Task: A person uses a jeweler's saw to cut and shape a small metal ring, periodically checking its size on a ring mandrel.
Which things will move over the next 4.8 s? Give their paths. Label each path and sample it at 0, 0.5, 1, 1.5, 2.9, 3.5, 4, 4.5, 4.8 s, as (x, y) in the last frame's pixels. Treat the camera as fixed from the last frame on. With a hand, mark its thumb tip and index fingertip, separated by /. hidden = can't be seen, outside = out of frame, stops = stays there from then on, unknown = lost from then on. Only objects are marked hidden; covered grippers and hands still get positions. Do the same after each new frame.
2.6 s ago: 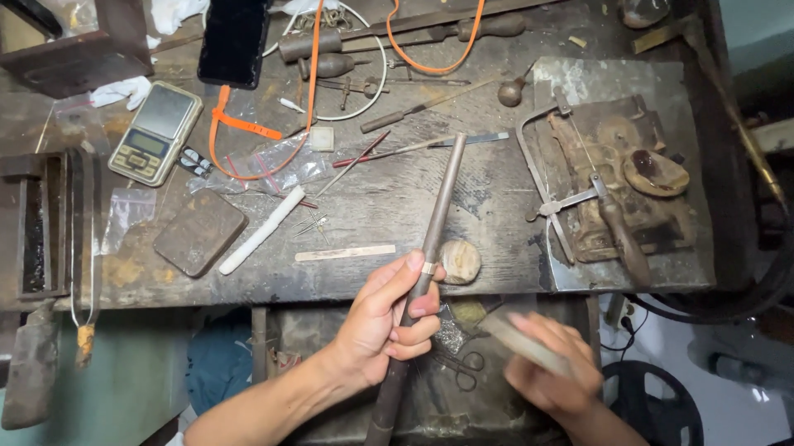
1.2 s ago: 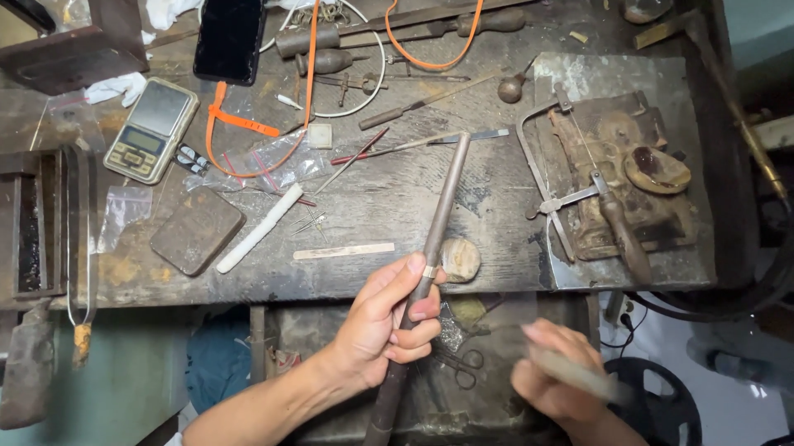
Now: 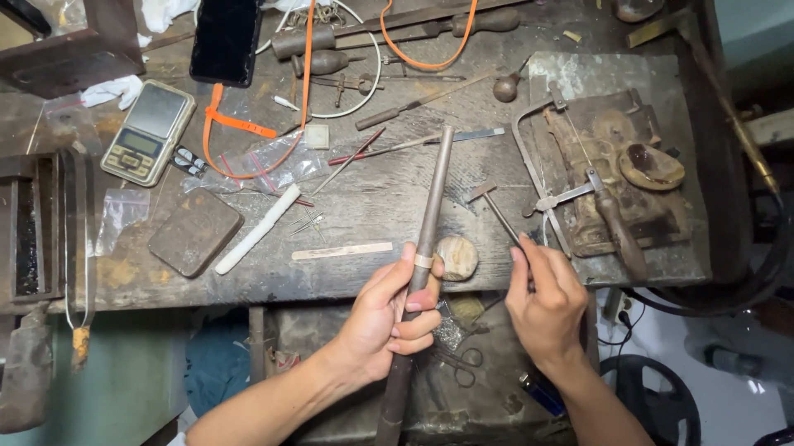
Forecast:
tapered metal ring mandrel: (418, 285) (413, 299) (703, 186) (689, 192) (688, 206) stops
small metal ring: (423, 261) (399, 255) (396, 271) (396, 270) hidden (464, 355) (369, 269) (456, 259) (460, 240)
left hand: (411, 246)/(441, 273) (410, 269)/(413, 243) (406, 285)/(399, 261) (405, 276)/(404, 263) (473, 357)/(465, 346) (469, 362)/(468, 355) (403, 287)/(401, 274) (448, 274)/(450, 255) (449, 248)/(459, 237)
right hand: (517, 250)/(522, 236) (430, 368)/(421, 360) (682, 282)/(719, 267) (683, 250)/(701, 233) (573, 382)/(461, 310) (649, 373)/(523, 365) (616, 409)/(516, 412) (471, 273)/(471, 255) (469, 257)/(473, 246)

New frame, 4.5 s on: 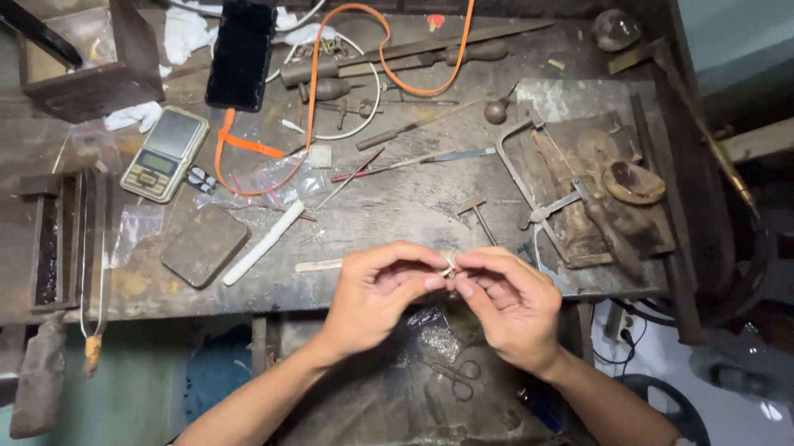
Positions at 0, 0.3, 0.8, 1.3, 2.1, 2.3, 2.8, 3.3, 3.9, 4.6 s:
small metal ring: (448, 268) (451, 250) (449, 260) (448, 265) (446, 265) (446, 265) (442, 250) (454, 250) stops
jeweler's saw with wooden handle: (561, 203) (561, 203) (561, 203) (561, 203) (561, 203) (561, 203) (561, 203) (571, 212) (559, 332) (514, 329)
left hand: (440, 282)/(442, 264) (441, 257)/(450, 247) (444, 271)/(451, 250) (445, 272)/(450, 251) (439, 268)/(449, 254) (439, 269)/(448, 252) (439, 260)/(445, 240) (457, 256)/(460, 248) (452, 255)/(458, 248) (450, 251)/(456, 253)
right hand: (462, 281)/(462, 264) (460, 266)/(464, 255) (455, 271)/(457, 263) (452, 270)/(453, 268) (453, 269)/(460, 257) (454, 269)/(459, 258) (571, 210)/(592, 201) (610, 245)/(621, 218) (524, 387)/(547, 339) (494, 359)/(513, 334)

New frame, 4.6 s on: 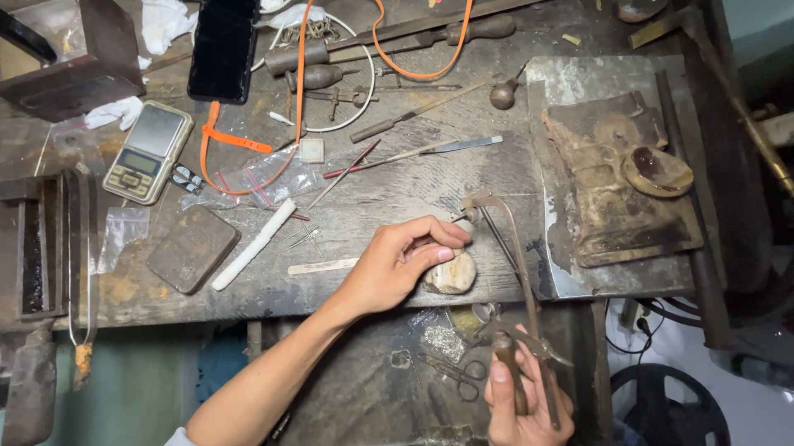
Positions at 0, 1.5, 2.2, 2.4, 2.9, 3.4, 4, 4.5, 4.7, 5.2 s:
jeweler's saw with wooden handle: (521, 332) (487, 301) (489, 306) (496, 319) (490, 307) (495, 323) (494, 320) (491, 320) (490, 312) (494, 321)
left hand: (451, 250)/(458, 252) (454, 251)/(447, 255) (450, 251)/(441, 259) stops
right hand: (499, 364)/(520, 337) (485, 340)/(489, 316) (486, 345)/(489, 320) (488, 353)/(493, 329) (485, 347)/(490, 323) (487, 359)/(493, 334) (488, 358)/(493, 331) (487, 359)/(490, 331) (485, 352)/(490, 327) (489, 363)/(493, 337)

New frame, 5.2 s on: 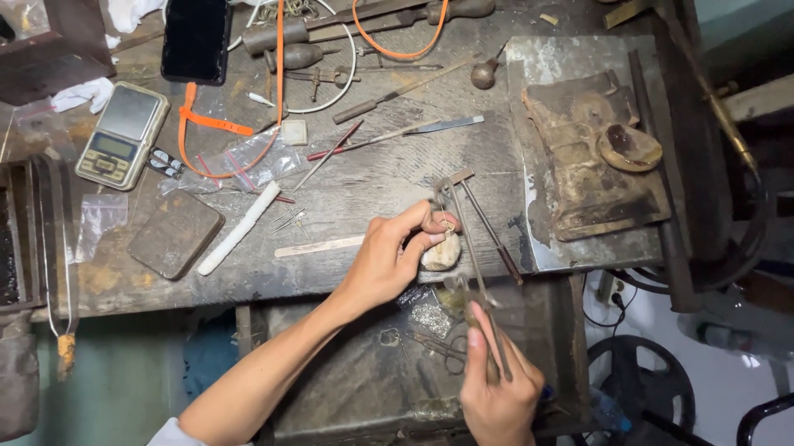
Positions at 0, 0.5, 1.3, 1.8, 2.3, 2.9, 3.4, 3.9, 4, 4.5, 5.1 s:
jeweler's saw with wooden handle: (478, 292) (475, 280) (479, 298) (473, 278) (481, 296) (480, 300) (483, 292) (485, 292) (485, 293) (486, 287) (490, 303)
left hand: (435, 231)/(429, 240) (437, 230)/(430, 239) (434, 231)/(432, 239) (436, 231)/(428, 239) (436, 231)/(429, 240) (435, 230)/(434, 238) (443, 234)/(439, 239) (445, 234)/(436, 238) (445, 233)/(437, 240) (445, 234)/(437, 243) (444, 235)/(447, 236)

